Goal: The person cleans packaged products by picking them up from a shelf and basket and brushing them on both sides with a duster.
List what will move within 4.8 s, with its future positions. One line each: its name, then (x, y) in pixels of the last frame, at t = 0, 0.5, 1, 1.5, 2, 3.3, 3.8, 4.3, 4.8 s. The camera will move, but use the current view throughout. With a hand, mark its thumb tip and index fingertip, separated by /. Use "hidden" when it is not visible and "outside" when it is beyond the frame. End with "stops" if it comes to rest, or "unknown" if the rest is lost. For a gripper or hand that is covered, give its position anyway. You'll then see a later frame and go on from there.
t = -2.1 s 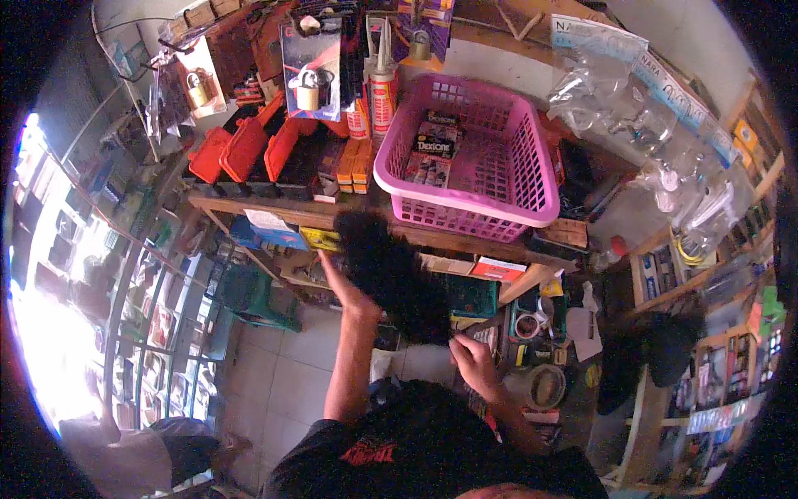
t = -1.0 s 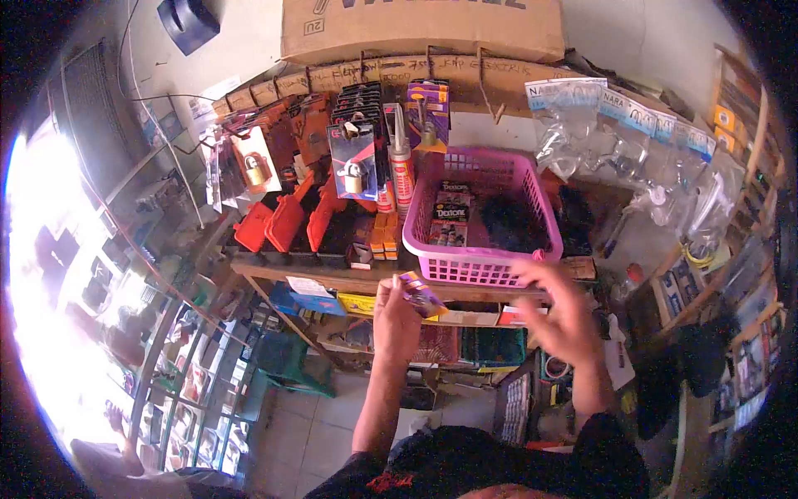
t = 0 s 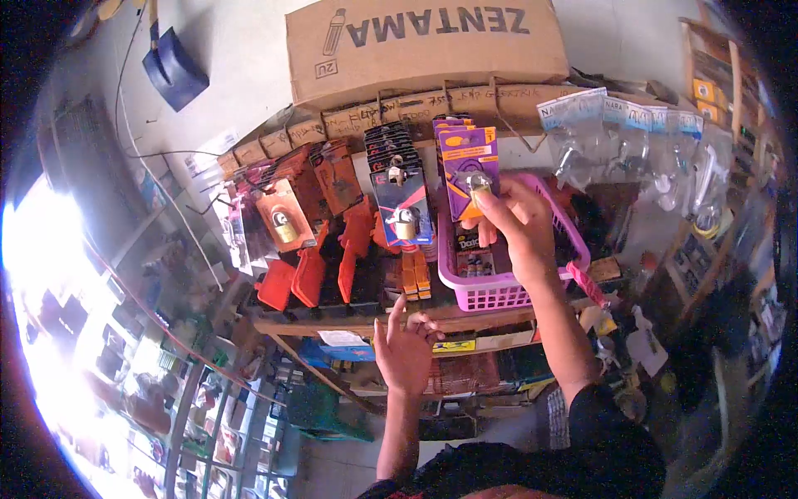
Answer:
black feather duster with pink handle: (564, 258) (564, 258) (564, 258) (564, 258) (564, 258) (564, 258) (548, 247) (482, 375) (476, 367)
Dextone epoxy adhesive pack: (474, 253) (474, 253) (474, 253) (474, 253) (468, 249) (488, 359) (467, 362) (471, 405) (466, 415)
left hand: (378, 323)/(406, 299) (363, 324)/(390, 309) (355, 328)/(378, 317) (351, 341)/(371, 331) (359, 346)/(380, 338) (458, 340)/(503, 337) (436, 338)/(480, 333) (447, 394)/(467, 343) (430, 386)/(447, 374)
right hand: (485, 196)/(475, 195) (477, 182)/(467, 192) (462, 233)/(472, 235) (465, 245)/(475, 241) (477, 256)/(483, 249) (568, 285)/(572, 283) (583, 270)/(576, 250) (580, 396)/(563, 387) (576, 382)/(568, 378)

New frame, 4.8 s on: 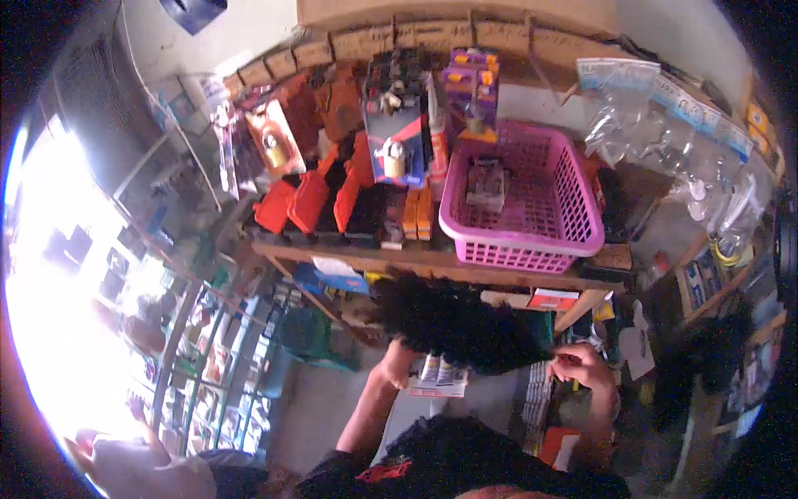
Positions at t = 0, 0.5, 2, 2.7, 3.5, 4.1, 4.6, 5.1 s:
black feather duster with pink handle: (459, 324) (441, 337) (466, 333) (462, 339) (490, 349) (533, 366) (518, 354) (541, 374)
Dextone epoxy adhesive pack: (438, 373) (426, 381) (462, 385) (476, 389) (481, 392) (483, 374) (470, 349) (503, 324)
left hand: (407, 335)/(428, 324) (388, 346)/(410, 336) (440, 344)/(460, 340) (454, 369)/(477, 353) (473, 363)/(483, 336) (469, 315)/(493, 326) (486, 285)/(507, 309) (538, 284)/(541, 306)
right hand: (556, 370)/(549, 362) (550, 357)/(537, 344) (555, 372)/(554, 363) (544, 379)/(542, 384) (570, 390)/(570, 381) (593, 416)/(599, 404) (566, 423)/(568, 421) (545, 459)/(538, 467)

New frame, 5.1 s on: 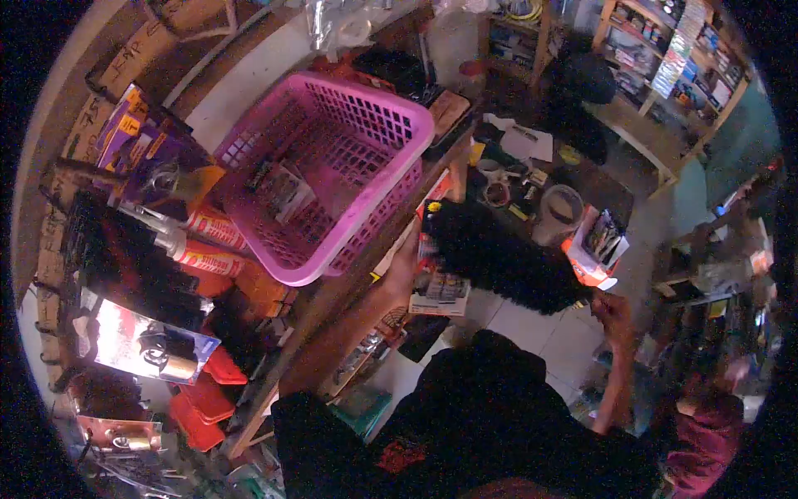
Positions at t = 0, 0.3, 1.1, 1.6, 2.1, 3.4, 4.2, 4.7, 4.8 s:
black feather duster with pink handle: (505, 259) (497, 246) (475, 240) (478, 246) (511, 219) (497, 244) (491, 253) (495, 247) (500, 247)
Dextone epoxy adhesive pack: (439, 284) (429, 270) (426, 277) (429, 275) (440, 256) (437, 281) (436, 293) (437, 281) (441, 281)
left hand: (422, 220)/(443, 228) (406, 210)/(434, 213) (399, 217)/(432, 228) (401, 220)/(439, 230) (418, 221)/(453, 236) (419, 230)/(447, 244) (426, 231)/(450, 247) (427, 228)/(444, 241) (433, 224)/(452, 237)
right hand: (594, 301)/(595, 308) (588, 291)/(587, 300) (563, 277)/(567, 278) (568, 279)/(567, 280) (577, 276)/(574, 279) (582, 289)/(587, 279) (574, 280)/(578, 283) (578, 281)/(582, 282) (580, 282)/(585, 283)

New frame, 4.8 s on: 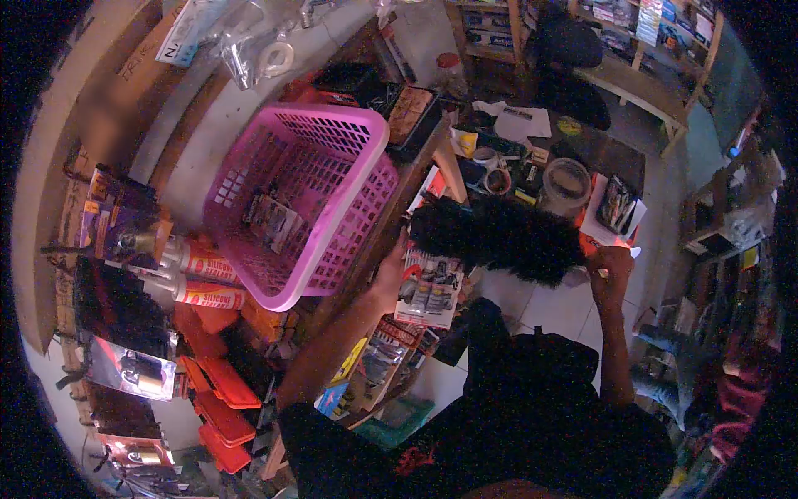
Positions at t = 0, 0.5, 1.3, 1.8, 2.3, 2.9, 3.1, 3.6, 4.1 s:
black feather duster with pink handle: (499, 238) (502, 243) (444, 231) (450, 259) (460, 255) (505, 230) (468, 258) stops
Dextone epoxy adhesive pack: (429, 287) (428, 288) (429, 310) (432, 318) (438, 318) (448, 303) (439, 318) (437, 312) (434, 309)
left hand: (408, 228)/(435, 238) (407, 230)/(429, 241) (410, 231)/(447, 247) (415, 236)/(455, 250) (417, 239)/(452, 253) (414, 242)/(448, 256) (419, 240)/(460, 255) (409, 235)/(452, 247) (401, 235)/(440, 246)
right hand: (593, 261)/(598, 261) (597, 268)/(600, 267) (534, 305)/(542, 305) (528, 317)/(539, 320) (534, 320)/(545, 324) (556, 315)/(560, 321) (545, 320)/(553, 321) (544, 314)/(554, 318) (551, 307)/(560, 311)

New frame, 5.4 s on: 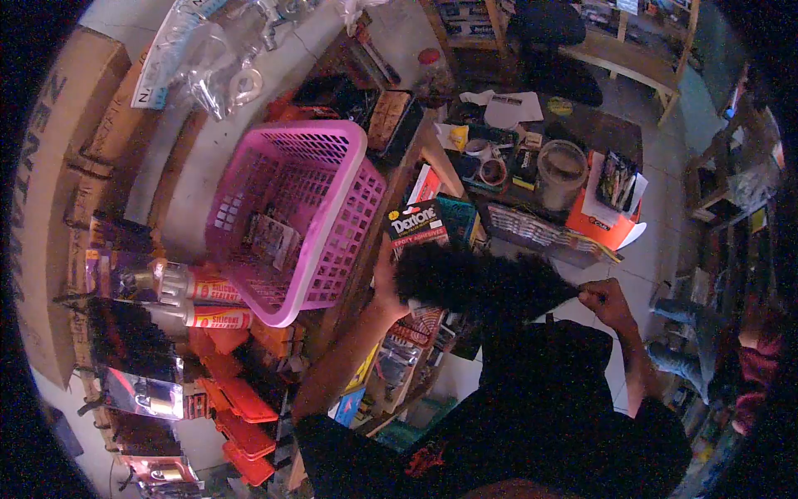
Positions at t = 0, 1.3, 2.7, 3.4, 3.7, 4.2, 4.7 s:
black feather duster with pink handle: (486, 283) (504, 263) (495, 270) (495, 285) (495, 300) (493, 313) (506, 303)
Dextone epoxy adhesive pack: (420, 237) (432, 290) (427, 274) (425, 248) (427, 254) (428, 258) (424, 261)
left hand: (394, 232)/(436, 227) (408, 241)/(421, 239) (391, 238)/(428, 235) (390, 239)/(437, 236) stops
right hand: (581, 297)/(590, 301) (590, 272)/(596, 279) (585, 293)/(596, 303) (588, 300)/(600, 308) (591, 303)/(595, 308) (586, 299)/(593, 308) (589, 295)/(596, 306)

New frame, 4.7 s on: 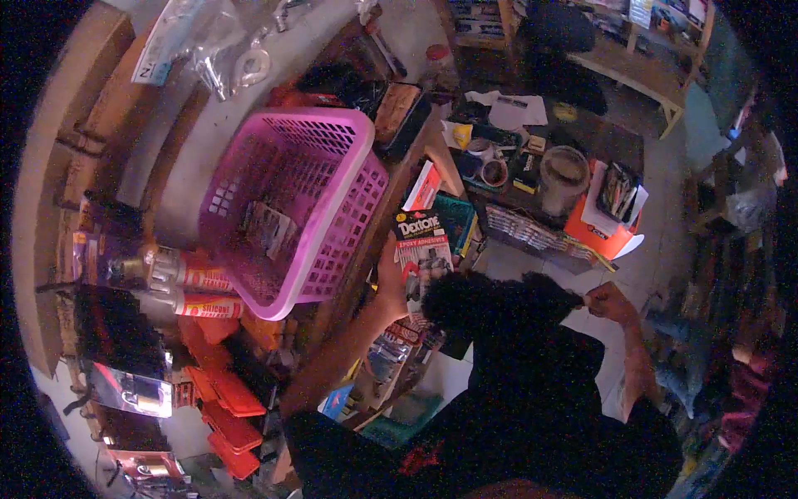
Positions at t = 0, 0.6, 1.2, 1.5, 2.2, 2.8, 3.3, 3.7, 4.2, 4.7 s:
black feather duster with pink handle: (501, 306) (488, 298) (482, 307) (484, 297) (472, 293) (528, 238) (484, 282) (488, 288) (487, 280) (516, 328)
Dextone epoxy adhesive pack: (423, 259) (411, 241) (387, 263) (393, 267) (383, 260) (415, 256) (402, 249) (402, 252) (415, 266) (415, 264)
left hand: (391, 231)/(441, 238) (404, 244)/(440, 242) (396, 249)/(437, 249) (392, 246)/(433, 243) (386, 254)/(426, 250) (370, 240)/(426, 226) (383, 234)/(426, 225) (382, 237)/(429, 230) (388, 245)/(434, 237) (382, 240)/(430, 234)
right hand: (585, 303)/(591, 314) (569, 337)/(574, 345) (563, 332)/(569, 341) (555, 316)/(565, 327) (551, 325)/(562, 334) (575, 312)/(578, 328) (554, 326)/(561, 350) (558, 338)/(563, 357) (570, 331)/(568, 348) (585, 350)/(594, 361)

